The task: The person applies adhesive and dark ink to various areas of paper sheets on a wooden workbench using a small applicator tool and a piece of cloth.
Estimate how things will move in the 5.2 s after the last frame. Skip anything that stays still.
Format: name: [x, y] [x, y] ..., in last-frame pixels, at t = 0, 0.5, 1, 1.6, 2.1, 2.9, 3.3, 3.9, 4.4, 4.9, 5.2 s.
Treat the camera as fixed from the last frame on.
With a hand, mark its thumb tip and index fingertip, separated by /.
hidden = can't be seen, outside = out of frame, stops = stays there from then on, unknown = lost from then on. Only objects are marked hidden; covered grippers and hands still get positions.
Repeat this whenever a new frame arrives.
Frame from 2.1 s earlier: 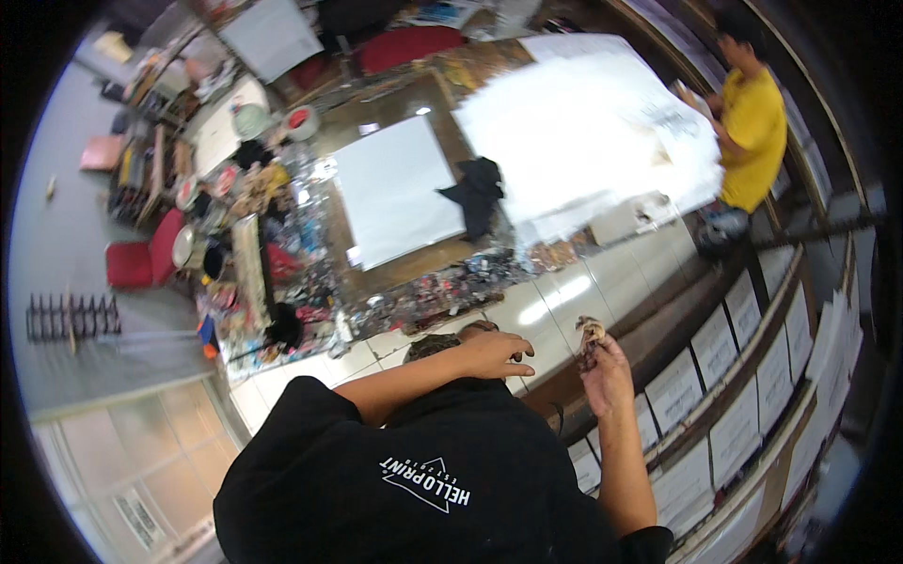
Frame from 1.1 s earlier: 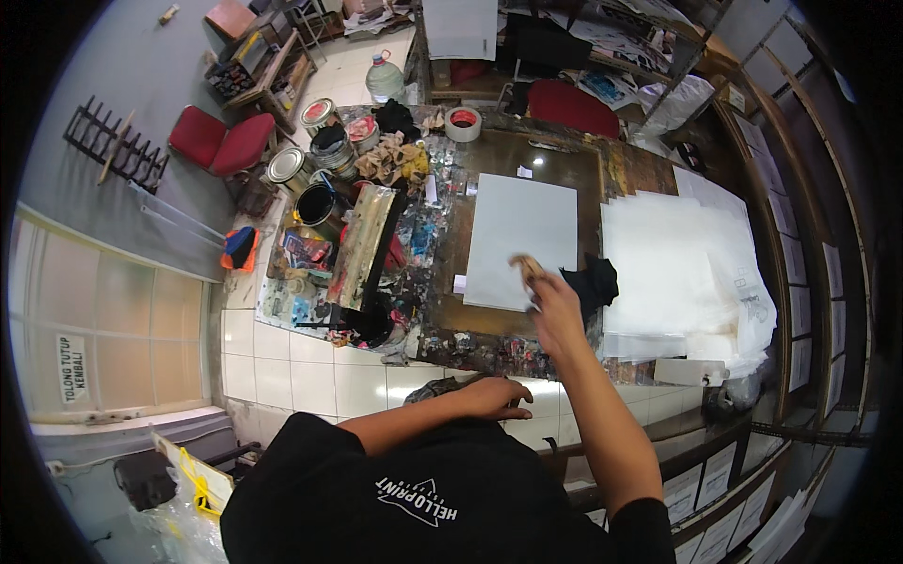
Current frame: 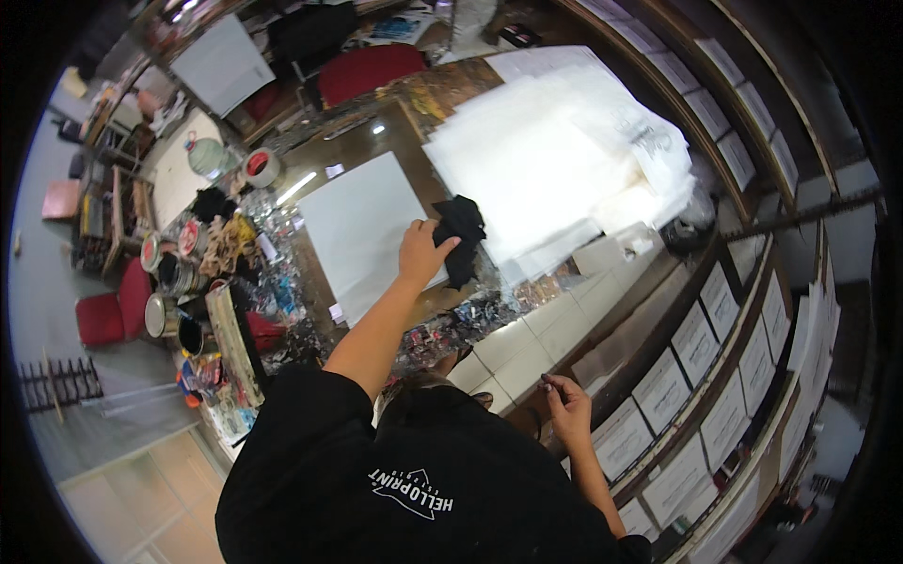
small black cloth: [459, 230] [455, 232] [450, 238] [609, 386] [655, 458] [663, 510] [648, 506] [660, 439] [695, 444] [704, 473] [707, 498]
translucent plastic bottle: [614, 250] [614, 250] [614, 250] [614, 250] [614, 250] [614, 250] [614, 250] [614, 250] [618, 247] [705, 423] [705, 465]
left hand: [452, 239]/[435, 225] [452, 245]/[442, 242] [429, 205]/[434, 214] [606, 350]/[598, 358] [655, 436]/[647, 443] [659, 488]/[659, 487] [652, 489]/[647, 488] [645, 404]/[645, 400] [611, 255]/[597, 221] [674, 419]/[721, 380] [672, 456]/[727, 437]
right hand: [550, 388]/[547, 377] [575, 391]/[573, 381] [588, 392]/[586, 381] [604, 390]/[605, 367] [649, 461]/[658, 452] [647, 517]/[670, 514] [634, 510]/[659, 500] [660, 442]/[665, 431] [692, 453]/[702, 438] [698, 482]/[708, 475] [694, 507]/[712, 502]

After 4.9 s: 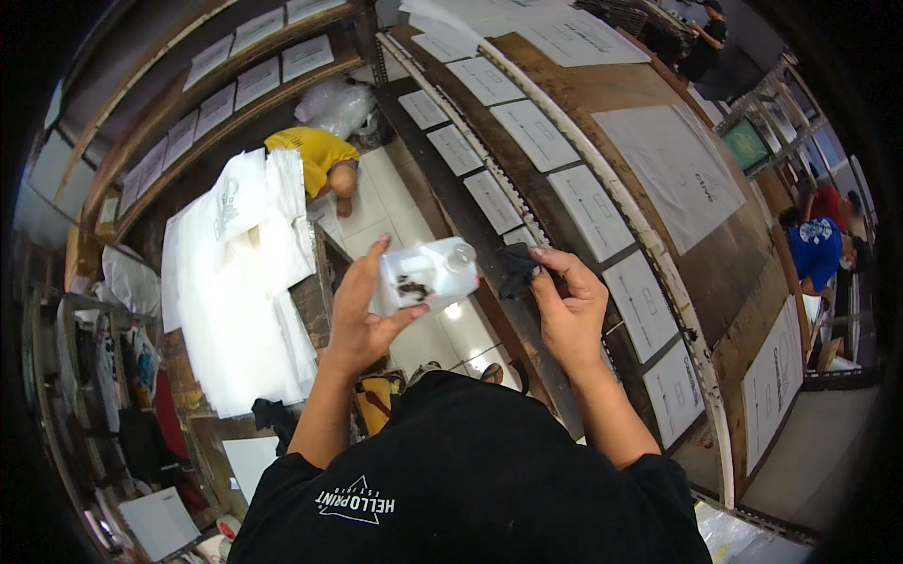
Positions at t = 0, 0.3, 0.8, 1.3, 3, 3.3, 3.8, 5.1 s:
small black cloth: [515, 269] [549, 277] [589, 303] [558, 304] [505, 347] [546, 357] [727, 314] [605, 131]
translucent plastic bottle: [426, 276] [485, 282] [546, 288] [547, 283] [289, 292] [282, 303] [286, 292] [286, 292]
left hand: [419, 311]/[380, 241] [468, 321]/[461, 234] [526, 316]/[554, 235] [536, 306]/[574, 242] [296, 294]/[269, 301] [286, 302]/[260, 313] [340, 248]/[296, 244] [590, 191]/[580, 129]
right hand: [533, 273]/[527, 256] [569, 289]/[566, 264] [598, 312]/[603, 293] [566, 310]/[560, 295] [518, 345]/[510, 334] [561, 356]/[554, 339] [743, 314]/[736, 294] [616, 136]/[604, 129]

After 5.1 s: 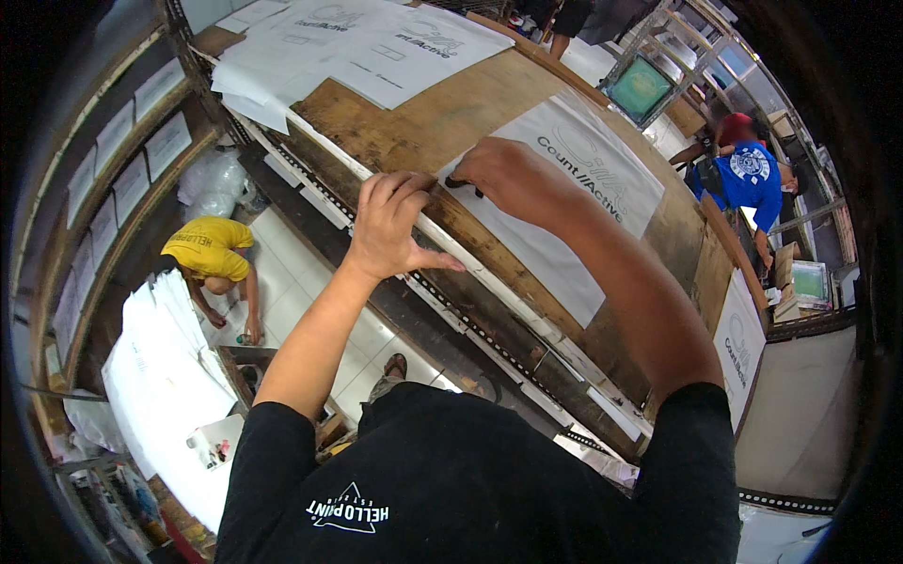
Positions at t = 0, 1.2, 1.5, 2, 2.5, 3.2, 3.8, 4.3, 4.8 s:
small black cloth: [460, 182] [462, 167] [506, 205] [602, 296] [470, 161] [599, 284] [453, 171] [556, 268] [531, 226]
right hand: [476, 185]/[459, 178] [471, 161]/[456, 159] [514, 197]/[502, 198] [615, 297]/[597, 289] [479, 156]/[466, 154] [613, 285]/[594, 281] [459, 163]/[445, 160] [573, 270]/[553, 264] [539, 223]/[526, 217]

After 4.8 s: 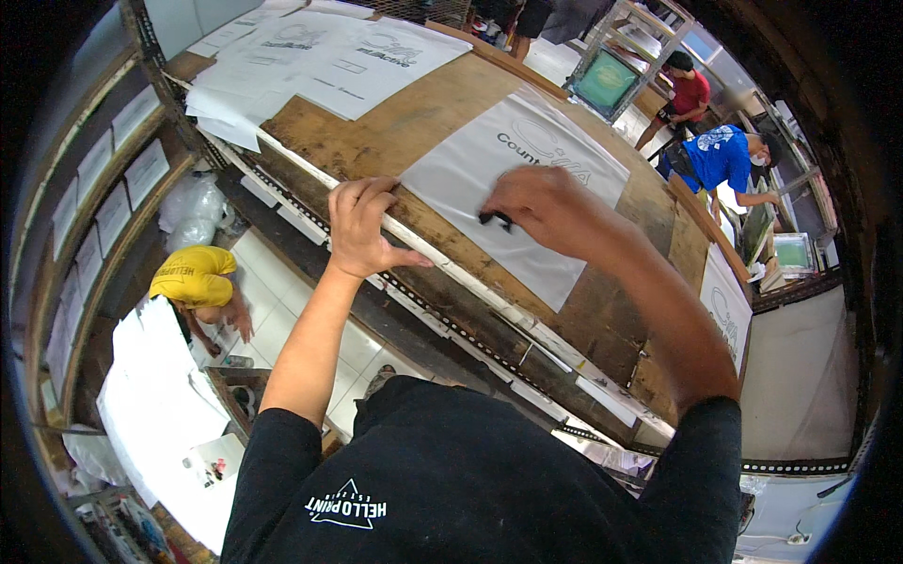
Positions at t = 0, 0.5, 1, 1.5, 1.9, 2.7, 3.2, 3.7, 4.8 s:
small black cloth: [495, 219] [442, 201] [554, 302] [624, 344] [604, 407] [609, 441] [599, 424] [486, 361] [428, 301]
white sheet with Count//Active logo: [521, 189] [521, 189] [521, 189] [521, 189] [521, 189] [500, 178] [500, 170] [314, 79] [257, 62]
left hand: [433, 264]/[391, 196] [437, 267]/[395, 199] [430, 264]/[388, 200] [421, 274]/[381, 199] [391, 205]/[371, 178] [449, 141]/[434, 121] [441, 97]/[432, 101] [251, 48]/[258, 46] [306, 36]/[309, 28]
right hand: [503, 214]/[490, 210] [452, 195]/[441, 196] [571, 306]/[550, 298] [629, 332]/[614, 329] [610, 406]/[610, 394] [613, 442]/[615, 431] [605, 424]/[602, 413] [493, 360]/[490, 343] [436, 305]/[437, 294]

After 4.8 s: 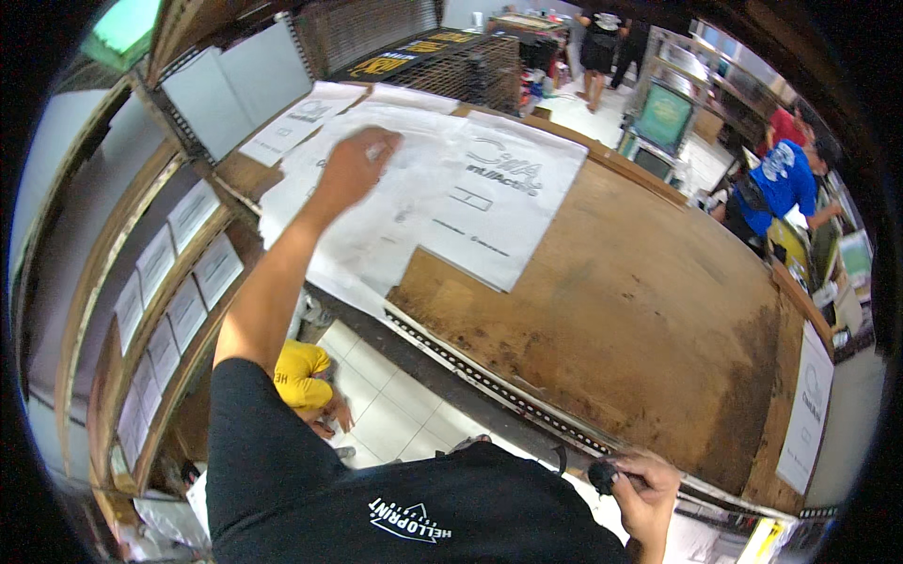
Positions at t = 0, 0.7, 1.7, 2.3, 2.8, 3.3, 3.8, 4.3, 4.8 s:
small black cloth: [602, 475] [644, 501] [736, 510] [726, 392] [694, 366] [637, 523] [584, 518] [554, 538] [517, 547]
white sheet with Count//Active logo and footer text: [494, 197] [485, 191] [659, 315] [641, 326] stops
left hand: [395, 153]/[393, 138] [485, 235]/[497, 214] [701, 395]/[693, 337] [593, 438]/[586, 368] [572, 431]/[550, 349] [536, 498]/[517, 479] outside outside outside
right hand: [610, 478]/[611, 468] [649, 499]/[650, 492] [742, 511]/[744, 503] [738, 395]/[733, 378] [706, 367]/[692, 344] [643, 518]/[639, 515] [592, 516]/[582, 511] [559, 539]/[551, 530] [525, 546]/[515, 534]

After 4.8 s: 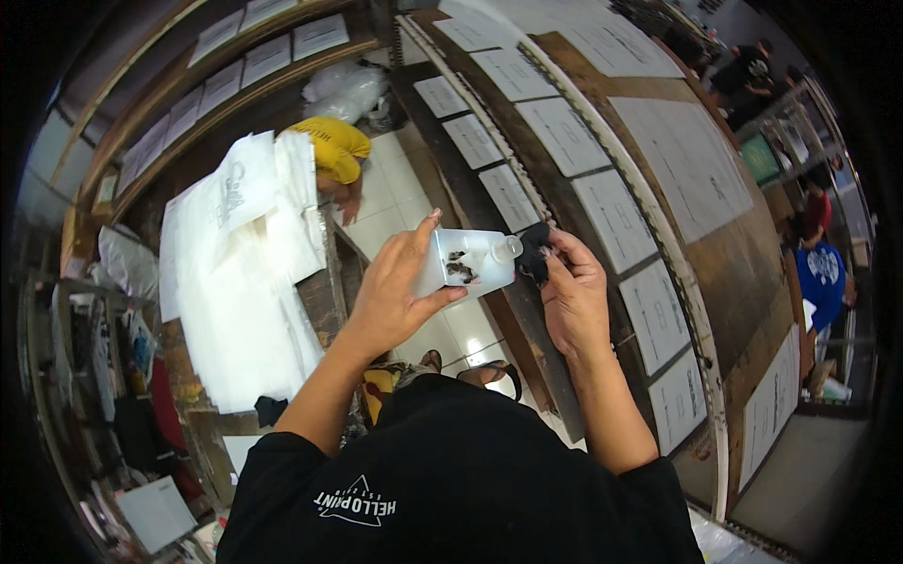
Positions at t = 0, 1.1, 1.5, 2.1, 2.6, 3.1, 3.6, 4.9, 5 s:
small black cloth: [533, 251] [556, 282] [542, 281] [522, 286] [508, 309] [509, 335] [498, 336] [734, 336] [736, 253]
translucent plastic bottle: [466, 262] [542, 251] [533, 249] [467, 286] [392, 303] [324, 315] [294, 299] [277, 288] [277, 288]
left hand: [460, 296]/[431, 210] [522, 273]/[574, 205] [516, 279]/[554, 206] [457, 311]/[448, 244] [398, 326]/[369, 293] [339, 326]/[304, 324] [297, 303]/[273, 316] [630, 189]/[630, 128] [619, 180]/[622, 120]
right hand: [543, 252]/[542, 230] [559, 285]/[557, 269] [548, 283]/[546, 264] [532, 285]/[518, 270] [513, 299]/[504, 286] [518, 331]/[510, 319] [503, 337]/[493, 326] [740, 337]/[743, 318] [741, 259]/[737, 241]

